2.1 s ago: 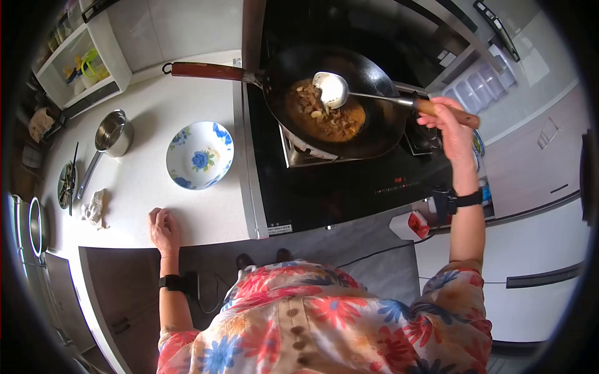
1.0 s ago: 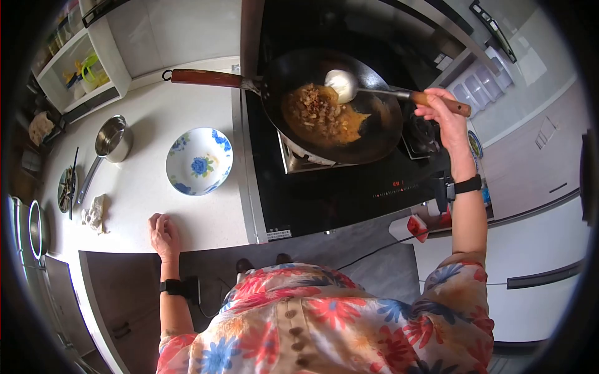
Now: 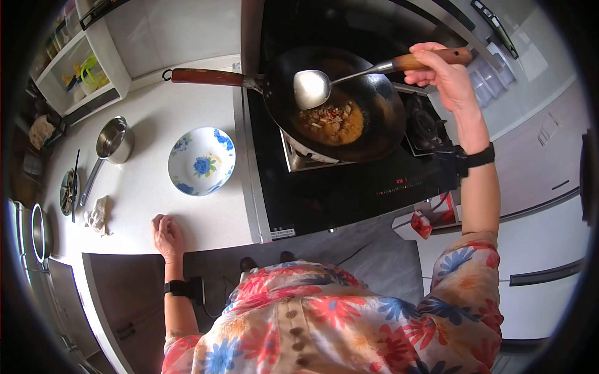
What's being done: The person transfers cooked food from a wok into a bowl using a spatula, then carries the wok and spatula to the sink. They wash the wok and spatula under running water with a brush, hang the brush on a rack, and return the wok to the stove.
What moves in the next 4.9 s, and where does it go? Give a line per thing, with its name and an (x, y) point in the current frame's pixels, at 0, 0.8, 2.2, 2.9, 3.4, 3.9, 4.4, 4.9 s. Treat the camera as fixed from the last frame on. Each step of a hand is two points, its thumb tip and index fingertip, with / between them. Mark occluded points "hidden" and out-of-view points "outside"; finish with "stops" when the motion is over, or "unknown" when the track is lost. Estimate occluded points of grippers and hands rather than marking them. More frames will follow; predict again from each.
metal spatula with wooden handle: (376, 69) (438, 108) (377, 64) (407, 92) (412, 93) (399, 81) (386, 87) (388, 89)
right hand: (420, 52)/(413, 49) (481, 86)/(476, 91) (426, 47)/(416, 40) (459, 80)/(452, 82) (452, 86)/(447, 84) (446, 87)/(443, 81) (438, 88)/(433, 84) (443, 88)/(437, 82)

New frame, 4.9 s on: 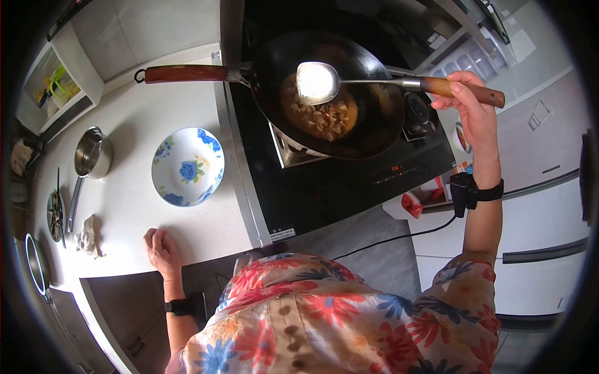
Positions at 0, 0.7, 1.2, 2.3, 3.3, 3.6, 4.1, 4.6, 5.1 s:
metal spatula with wooden handle: (397, 82) (444, 105) (438, 88) (367, 46) (370, 79) (340, 84) (382, 61) (335, 131) (355, 103)
white bowl with blue flowers: (188, 167) (188, 167) (188, 167) (188, 168) (186, 175) (168, 185) (161, 184) (166, 173) (215, 103)
left hand: (163, 237)/(163, 232) (163, 237)/(163, 232) (163, 237)/(163, 232) (171, 188)/(177, 185) (167, 206)/(171, 196) (145, 217)/(150, 205) (135, 218)/(141, 202) (132, 210)/(138, 195) (180, 111)/(189, 117)
right hand: (457, 85)/(449, 77) (495, 76)/(488, 80) (481, 62)/(478, 68) (419, 23)/(409, 23) (432, 67)/(421, 68) (404, 67)/(393, 70) (423, 30)/(416, 36) (393, 136)/(383, 132) (420, 112)/(410, 109)

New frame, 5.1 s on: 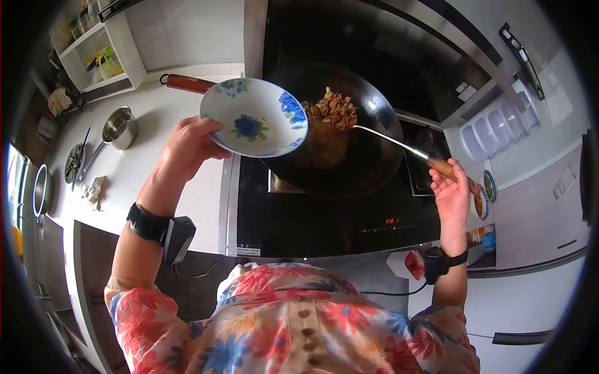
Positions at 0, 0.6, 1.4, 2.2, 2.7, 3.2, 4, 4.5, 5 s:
metal spatula with wooden handle: (395, 142) (398, 128) (418, 121) (365, 121) (348, 83) (425, 112) (370, 142) (384, 102) (398, 96)
white bowl with blue flowers: (254, 118) (294, 106) (274, 106) (197, 169) (188, 183) (189, 179) (207, 140) (269, 106) (271, 106)
left hand: (218, 121)/(228, 126) (268, 110)/(274, 116) (241, 121)/(250, 122) (162, 194)/(171, 187) (156, 200)/(165, 194) (156, 195)/(165, 189) (163, 152)/(174, 150) (236, 107)/(244, 113) (237, 111)/(245, 115)
right hand: (459, 165)/(450, 159) (475, 176)/(470, 159) (478, 151)/(474, 138) (415, 144)/(408, 133) (403, 56)/(393, 51) (481, 84)/(474, 84) (435, 161)/(426, 158) (487, 127)/(473, 120) (500, 178)/(500, 153)

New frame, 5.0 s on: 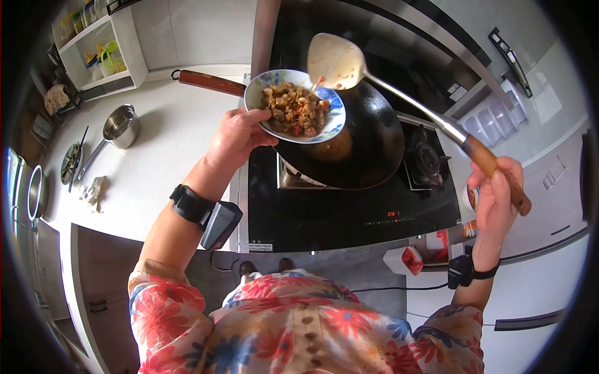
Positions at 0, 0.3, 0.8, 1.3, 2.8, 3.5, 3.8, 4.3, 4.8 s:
metal spatula with wooden handle: (419, 108) (408, 116) (374, 93) (360, 107) (394, 100) (416, 115) (431, 130) (366, 135) (395, 116)
white bowl with blue flowers: (295, 107) (262, 111) (208, 167) (209, 180) (209, 177) (209, 177) (209, 177) (211, 173) (246, 120)
left hand: (266, 112)/(271, 115) (226, 122)/(235, 126) (177, 183)/(184, 181) (188, 195)/(193, 191) (328, 247)/(326, 250) (190, 212)/(197, 208) (193, 199)/(198, 193) (188, 199)/(192, 188) (200, 131)/(212, 128)
right hand: (498, 176)/(499, 157) (450, 125)/(447, 117) (406, 111)/(404, 102) (404, 138)/(402, 129) (437, 83)/(428, 73) (472, 95)/(464, 95) (483, 111)/(477, 113) (419, 147)/(412, 145) (464, 137)/(454, 133)

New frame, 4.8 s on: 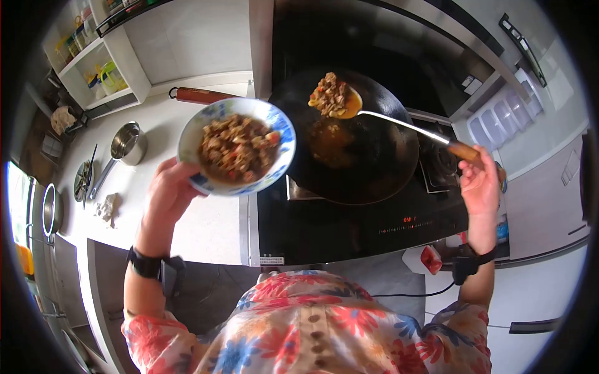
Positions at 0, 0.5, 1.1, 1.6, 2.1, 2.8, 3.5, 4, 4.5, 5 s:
metal spatula with wooden handle: (408, 126) (408, 115) (425, 98) (386, 117) (380, 138) (367, 84) (389, 103) (451, 124) (373, 138) (389, 114)
white bowl with blue flowers: (237, 147) (281, 122) (270, 123) (218, 157) (204, 182) (206, 190) (208, 193) (214, 192) (215, 189) (225, 161)
left hand: (189, 164)/(203, 157) (245, 130)/(256, 132) (233, 137)/(245, 137) (179, 178)/(190, 170) (171, 205)/(179, 196) (175, 212)/(182, 202) (178, 214)/(185, 205) (183, 212)/(190, 202) (182, 210)/(189, 199) (188, 180)/(199, 174)
right hand: (486, 150)/(475, 145) (513, 161)/(503, 143) (522, 163)/(515, 149) (424, 132)/(419, 124) (437, 158)/(434, 150) (424, 43)/(411, 41) (450, 64)/(440, 65) (502, 96)/(496, 96) (440, 144)/(432, 142) (483, 128)/(471, 122)

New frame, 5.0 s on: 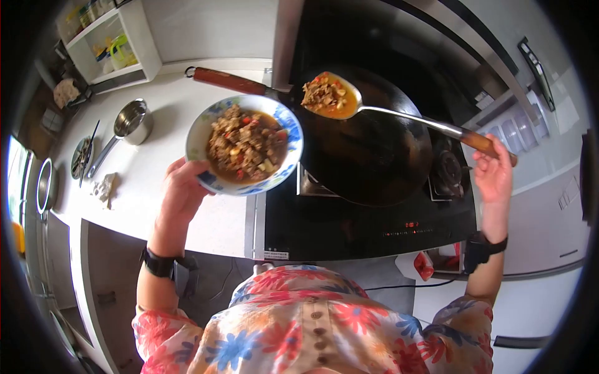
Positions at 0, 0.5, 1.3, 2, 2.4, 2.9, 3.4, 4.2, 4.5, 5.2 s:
metal spatula with wooden handle: (410, 117) (384, 107) (428, 117) (399, 133) (399, 135) (406, 130) (456, 129) (380, 118) (371, 105) (373, 163)
white bowl with blue flowers: (244, 145) (243, 138) (233, 151) (218, 175) (220, 175) (224, 177) (230, 184) (251, 187) (249, 173) (251, 182)
left hand: (201, 162)/(213, 156) (203, 150)/(215, 145) (191, 169)/(203, 159) (182, 195)/(189, 184) (184, 196)/(192, 185) (188, 195)/(196, 185) (196, 204)/(202, 192) (218, 206)/(223, 193) (216, 191)/(224, 181) (220, 196)/(227, 190)
right hand: (497, 140)/(486, 133) (535, 170)/(523, 149) (483, 131)/(479, 121) (453, 168)/(454, 157) (458, 174)/(460, 163) (453, 162)/(449, 152) (508, 108)/(502, 106) (446, 90)/(437, 92) (461, 78)/(449, 78) (502, 220)/(499, 196)

